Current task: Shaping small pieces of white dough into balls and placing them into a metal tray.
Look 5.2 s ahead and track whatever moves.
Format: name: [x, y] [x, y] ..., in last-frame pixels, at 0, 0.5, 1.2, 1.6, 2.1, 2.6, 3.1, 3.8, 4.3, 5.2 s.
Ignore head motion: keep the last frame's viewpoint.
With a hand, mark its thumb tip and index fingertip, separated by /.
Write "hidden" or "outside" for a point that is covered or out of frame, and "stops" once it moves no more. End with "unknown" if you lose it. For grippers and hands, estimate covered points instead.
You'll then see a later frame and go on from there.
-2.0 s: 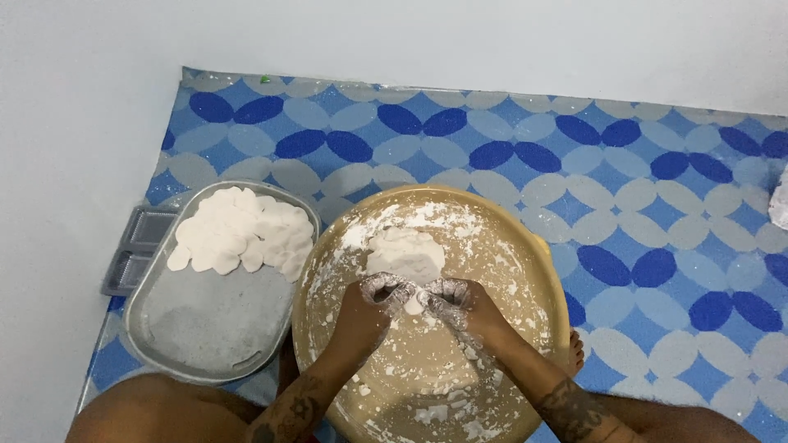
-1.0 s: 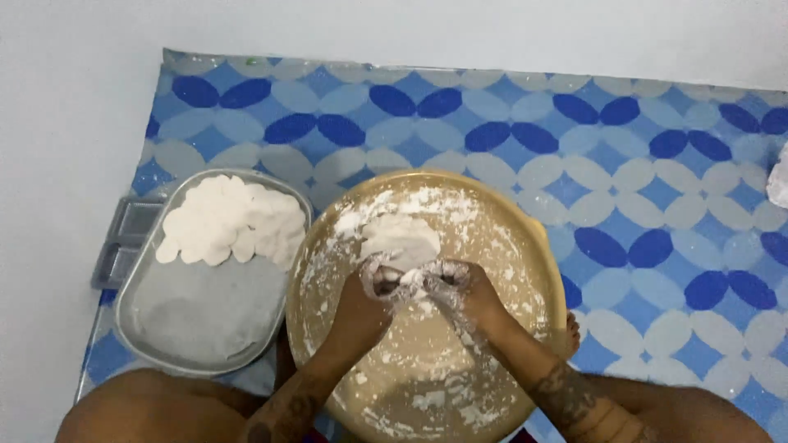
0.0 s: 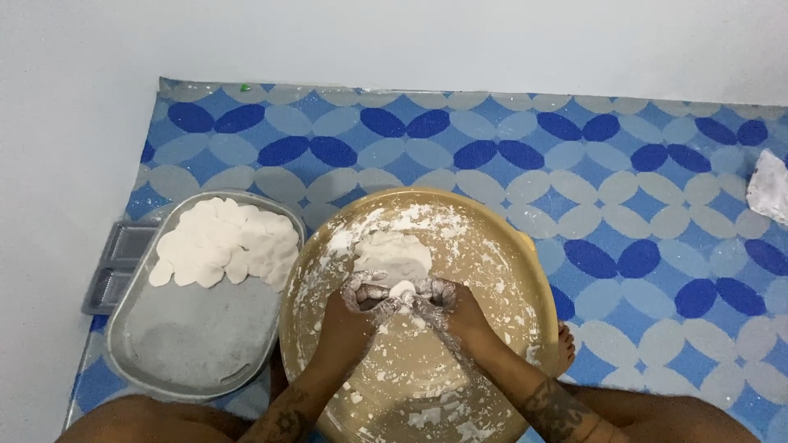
small white dough disc: [403, 292] [410, 289] [409, 291] [407, 294] [401, 292] [418, 285] [408, 295] [402, 297] [398, 304] [401, 299]
left hand: [389, 314]/[386, 282] [388, 303]/[387, 289] [402, 308]/[399, 293] [393, 312]/[389, 294] [390, 307]/[386, 292] [382, 339]/[417, 306] [396, 310]/[391, 299] [376, 330]/[371, 288] [378, 320]/[362, 298] [390, 312]/[383, 304]
right hand: [415, 308]/[415, 292] [428, 299]/[422, 298] [420, 304]/[419, 287] [422, 307]/[422, 301] [428, 301]/[422, 300] [431, 315]/[427, 303] [432, 300]/[423, 300] [415, 303]/[413, 291] [408, 305]/[403, 292] [424, 296]/[422, 301]

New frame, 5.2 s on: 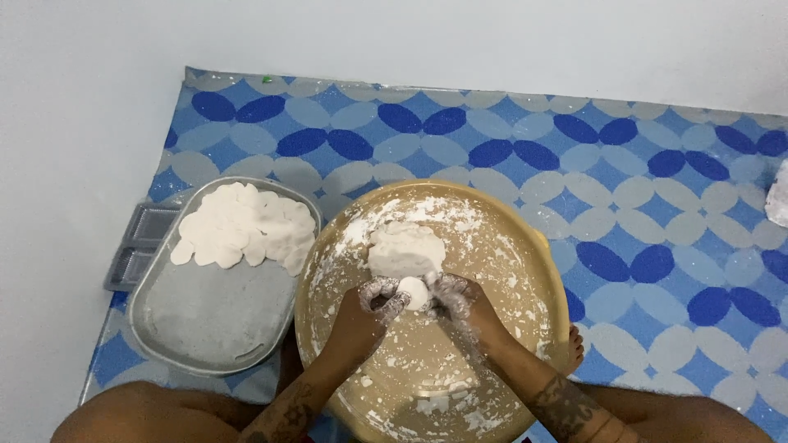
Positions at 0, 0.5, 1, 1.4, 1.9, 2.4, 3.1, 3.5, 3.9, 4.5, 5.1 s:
small white dough disc: [412, 293] [412, 296] [414, 288] [415, 289] [418, 276] [416, 281] [416, 279] [415, 273] [420, 279] [414, 285] [414, 294]
left hand: [401, 305]/[394, 297] [388, 314]/[381, 293] [381, 316]/[371, 292] [400, 296]/[397, 286] [410, 288]/[404, 270] [406, 292]/[401, 272] [412, 300]/[398, 267] [408, 293]/[397, 262] [403, 300]/[395, 273] [398, 306]/[393, 284] [401, 302]/[399, 290]
right hand: [436, 291]/[433, 297] [424, 300]/[420, 294] [427, 296]/[425, 280] [426, 284]/[422, 285] [427, 281]/[429, 265] [437, 285]/[434, 270] [451, 287]/[448, 273] [444, 286]/[441, 268] [438, 299]/[440, 273] [431, 292]/[428, 283] [425, 292]/[421, 289]

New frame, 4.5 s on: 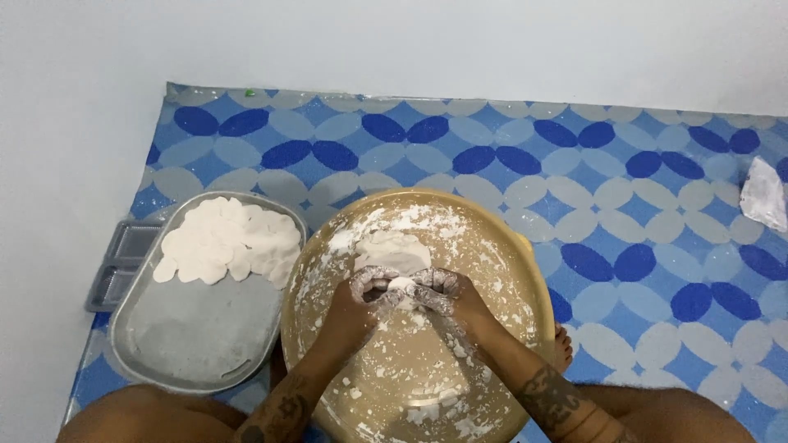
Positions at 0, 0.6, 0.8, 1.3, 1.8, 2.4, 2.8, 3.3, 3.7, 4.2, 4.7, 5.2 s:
small white dough disc: [401, 288] [401, 296] [410, 295] [407, 296] [404, 296] [408, 286] [408, 292] [407, 291] [402, 299] [397, 293] [384, 298] [382, 300]
right hand: [418, 293]/[415, 285] [412, 293]/[408, 291] [418, 289]/[414, 288] [422, 282]/[420, 289] [419, 292]/[414, 286] [428, 287]/[422, 277] [430, 287]/[426, 289] [423, 294]/[422, 294] [415, 291]/[413, 294] [409, 310]/[410, 291] [401, 305]/[399, 286] [399, 307]/[399, 299]

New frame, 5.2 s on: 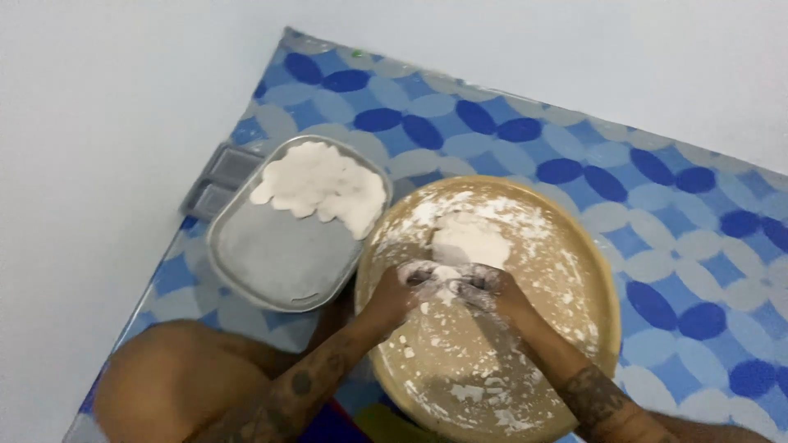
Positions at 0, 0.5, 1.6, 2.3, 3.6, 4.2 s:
small white dough disc: [445, 278] [413, 288] [337, 225] [318, 200] hidden hidden
left hand: [440, 286]/[438, 270] [386, 304]/[392, 282] [287, 216]/[282, 205] [291, 207]/[288, 202] [306, 201]/[300, 205] [426, 274]/[422, 264]
right hand: [459, 290]/[459, 282] [434, 290]/[425, 280] [348, 216]/[348, 212] [330, 220]/[328, 215] [391, 252]/[379, 228] [478, 288]/[485, 279]

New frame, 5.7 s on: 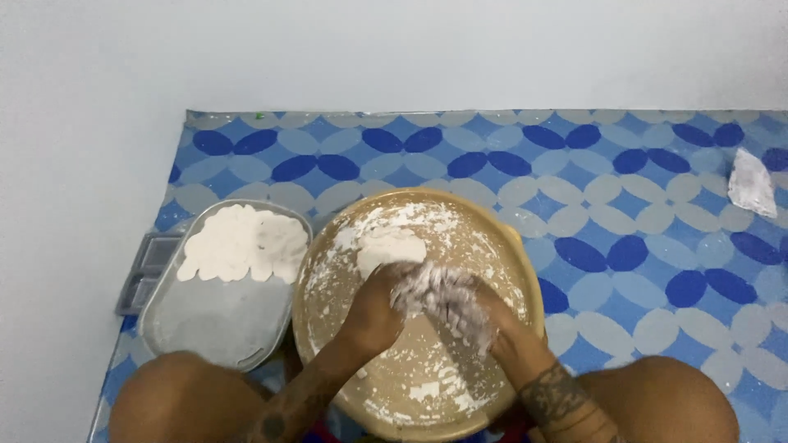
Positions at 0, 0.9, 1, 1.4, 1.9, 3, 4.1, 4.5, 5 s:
small white dough lump: [427, 285] [426, 315] [425, 316] [425, 307] [423, 314] [436, 329] [437, 308] [435, 319] [429, 304]
left hand: [405, 296]/[417, 273] [408, 332]/[429, 305] [408, 331]/[427, 306] [410, 334]/[419, 289] [413, 342]/[418, 297] [428, 352]/[432, 310] [417, 342]/[429, 302] [404, 340]/[430, 315] [410, 325]/[397, 290]
right hand: [442, 290]/[433, 285] [429, 327]/[426, 332] [425, 334]/[425, 322] [440, 317]/[430, 313] [442, 320]/[434, 312] [440, 339]/[438, 329] [437, 327]/[434, 317] [440, 340]/[459, 313] [451, 320]/[444, 309]

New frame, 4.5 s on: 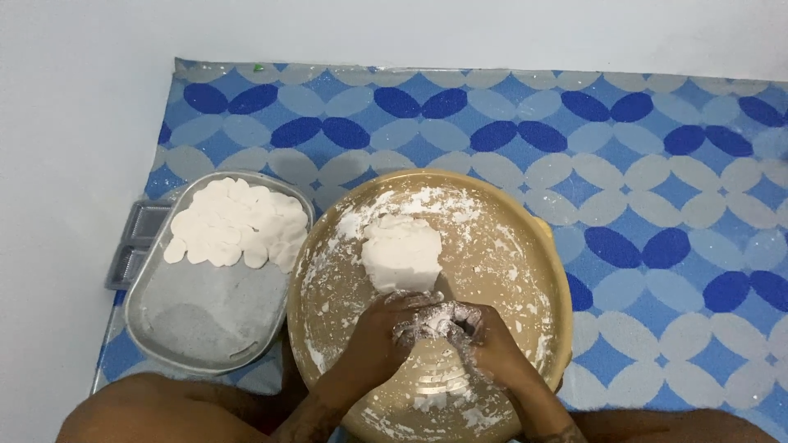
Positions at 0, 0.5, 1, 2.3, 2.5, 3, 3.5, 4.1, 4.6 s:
small white dough lump: [438, 320] [432, 304] [429, 319] [431, 307] [428, 308] [431, 312] [427, 310] [430, 315] [426, 307]
left hand: [406, 343]/[433, 317] [413, 326]/[399, 290] [407, 327]/[402, 298] [401, 339]/[418, 299] [406, 333]/[413, 298] [406, 333]/[420, 295] [403, 335]/[419, 298] [411, 333]/[423, 300] [405, 320]/[404, 294]
right hand: [444, 341]/[463, 312] [455, 321]/[448, 308] [446, 337]/[444, 320] [446, 317]/[437, 314] [446, 314]/[438, 320] [443, 325]/[432, 320] [453, 315]/[444, 315] stops

